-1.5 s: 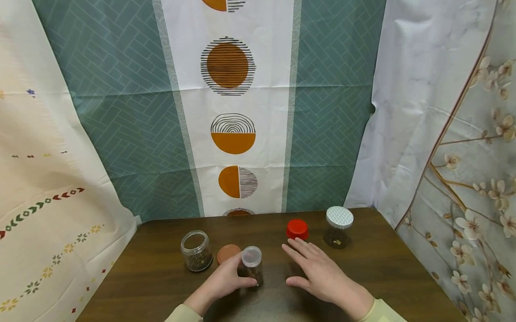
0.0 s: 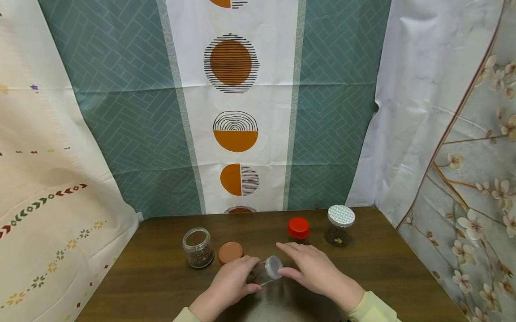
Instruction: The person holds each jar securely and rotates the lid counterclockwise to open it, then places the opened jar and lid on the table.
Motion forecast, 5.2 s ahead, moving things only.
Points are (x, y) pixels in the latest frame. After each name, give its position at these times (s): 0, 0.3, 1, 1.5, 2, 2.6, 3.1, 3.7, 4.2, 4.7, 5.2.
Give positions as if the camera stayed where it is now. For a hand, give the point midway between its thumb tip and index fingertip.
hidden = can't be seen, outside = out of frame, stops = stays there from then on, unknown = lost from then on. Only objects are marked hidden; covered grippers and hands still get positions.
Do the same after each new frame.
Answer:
right hand: (276, 258) (272, 259) (270, 263) stops

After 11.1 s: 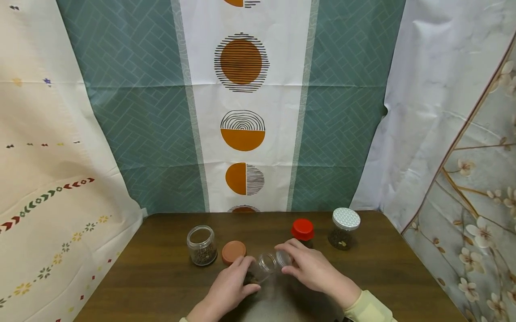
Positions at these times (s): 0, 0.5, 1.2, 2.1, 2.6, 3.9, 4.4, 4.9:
small clear spice jar: (261, 269) (246, 272) (223, 270) (202, 269) stops
small translucent lid: (284, 259) (279, 261) (267, 267) (241, 273) (233, 277) stops
left hand: (256, 276) (244, 280) (222, 279) (205, 275) (204, 275) (203, 275) (203, 275) (199, 269)
right hand: (275, 262) (271, 265) (260, 270) (235, 278) (227, 282) stops

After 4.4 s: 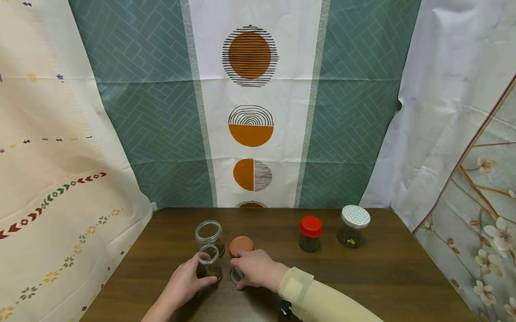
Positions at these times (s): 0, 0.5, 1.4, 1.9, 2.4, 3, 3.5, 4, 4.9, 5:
left hand: (211, 270) (207, 263) (208, 247) (223, 247) (241, 248) (259, 250) (268, 244) (274, 242) (277, 239) unknown
right hand: (232, 282) (233, 278) (256, 264) (274, 259) (291, 257) (302, 253) (308, 245) (306, 235) (299, 229) (298, 229)

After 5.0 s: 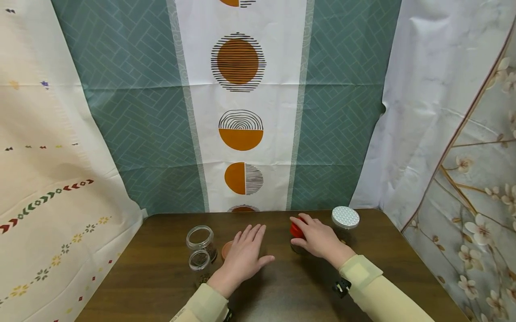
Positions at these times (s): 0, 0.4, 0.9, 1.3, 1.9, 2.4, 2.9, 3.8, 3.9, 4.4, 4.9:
jar of dark spice (red-lidded): (298, 246) (298, 246) (298, 254) (294, 259) (289, 269) (281, 274) (275, 274) stops
red lid: (296, 230) (296, 230) (297, 237) (297, 242) (295, 250) (292, 257) (288, 263) (285, 266) stops
right hand: (289, 231) (290, 232) (289, 238) (289, 242) (286, 250) (284, 256) (281, 260) stops

